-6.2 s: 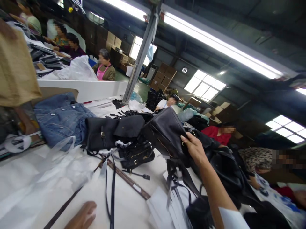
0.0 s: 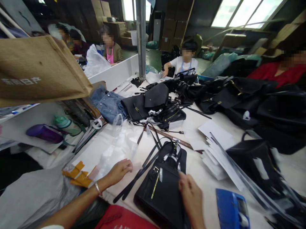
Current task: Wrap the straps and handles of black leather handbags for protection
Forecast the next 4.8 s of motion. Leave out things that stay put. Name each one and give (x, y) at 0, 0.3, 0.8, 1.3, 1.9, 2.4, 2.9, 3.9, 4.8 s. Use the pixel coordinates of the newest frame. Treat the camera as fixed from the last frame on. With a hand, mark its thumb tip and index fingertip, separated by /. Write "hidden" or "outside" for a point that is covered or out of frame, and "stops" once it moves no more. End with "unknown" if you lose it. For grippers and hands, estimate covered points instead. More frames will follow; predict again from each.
black leather backpack: (164, 184) (164, 184) (164, 184) (164, 175) (158, 170) stops
clear plastic strap sleeve: (130, 162) (118, 173) (111, 175) (110, 173) (111, 168) (112, 168) (112, 168) (115, 169) (119, 172)
left hand: (131, 168)/(131, 172) (120, 174)/(119, 176) (118, 175)/(117, 176) (116, 170)/(114, 174) (116, 169)/(117, 172) (116, 170)/(118, 171) (116, 171)/(117, 171) (120, 169)/(119, 174) (127, 171)/(122, 178)
right hand: (162, 169)/(162, 174) (126, 171)/(127, 173) (122, 171)/(125, 175) (125, 184)/(125, 184) (134, 163)/(132, 163) (133, 163)/(132, 164) (134, 162)/(132, 163) (130, 166)/(129, 165) (136, 168)/(134, 166)

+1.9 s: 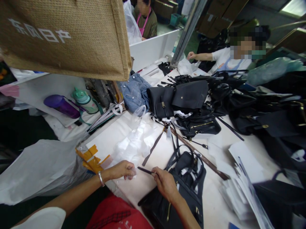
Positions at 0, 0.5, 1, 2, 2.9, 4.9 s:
black leather backpack: (181, 191) (181, 191) (181, 192) (181, 193) (182, 190) (198, 192)
clear plastic strap sleeve: (130, 173) (130, 173) (131, 173) (134, 176) (136, 177) hidden
left hand: (134, 175)/(134, 176) (133, 175)/(134, 175) (133, 175)/(134, 174) (138, 175)/(136, 180) (144, 177)/(137, 183) unknown

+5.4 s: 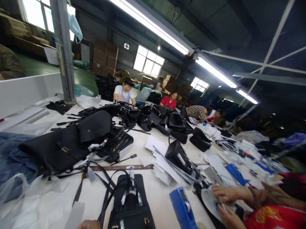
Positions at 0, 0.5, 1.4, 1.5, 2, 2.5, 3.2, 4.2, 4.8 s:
black leather backpack: (131, 205) (131, 205) (131, 205) (131, 205) outside outside stops
clear plastic strap sleeve: hidden (79, 226) outside outside outside outside outside outside outside
right hand: (129, 223)/outside (78, 228)/outside outside outside outside outside (95, 223)/(94, 228) (91, 228)/outside outside

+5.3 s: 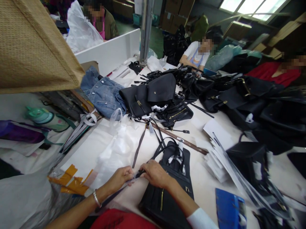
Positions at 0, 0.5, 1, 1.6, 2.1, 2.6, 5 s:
black leather backpack: (168, 181) (168, 181) (168, 180) (168, 181) (174, 193) outside hidden
clear plastic strap sleeve: (115, 196) (115, 196) (115, 196) (115, 196) (124, 211) outside hidden
clear plastic strap sleeve: (129, 180) (130, 186) (132, 178) (134, 179) (123, 211) outside hidden
left hand: (135, 176)/(132, 178) (136, 180)/(134, 184) (136, 176)/(136, 179) (137, 176)/(135, 176) (130, 203)/(125, 200) outside unknown
right hand: (143, 175)/(142, 171) (144, 179)/(142, 177) (142, 174)/(140, 166) (142, 172)/(142, 172) (132, 208)/(131, 203) outside unknown

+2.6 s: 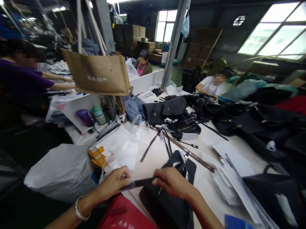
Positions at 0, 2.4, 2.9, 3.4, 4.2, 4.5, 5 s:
black leather backpack: (170, 194) hidden hidden (175, 173) (176, 182) stops
clear plastic strap sleeve: (139, 183) hidden hidden (145, 181) (155, 169) (155, 170) (158, 172)
clear plastic strap sleeve: (131, 186) hidden hidden (147, 182) (158, 170) (157, 171) (160, 173)

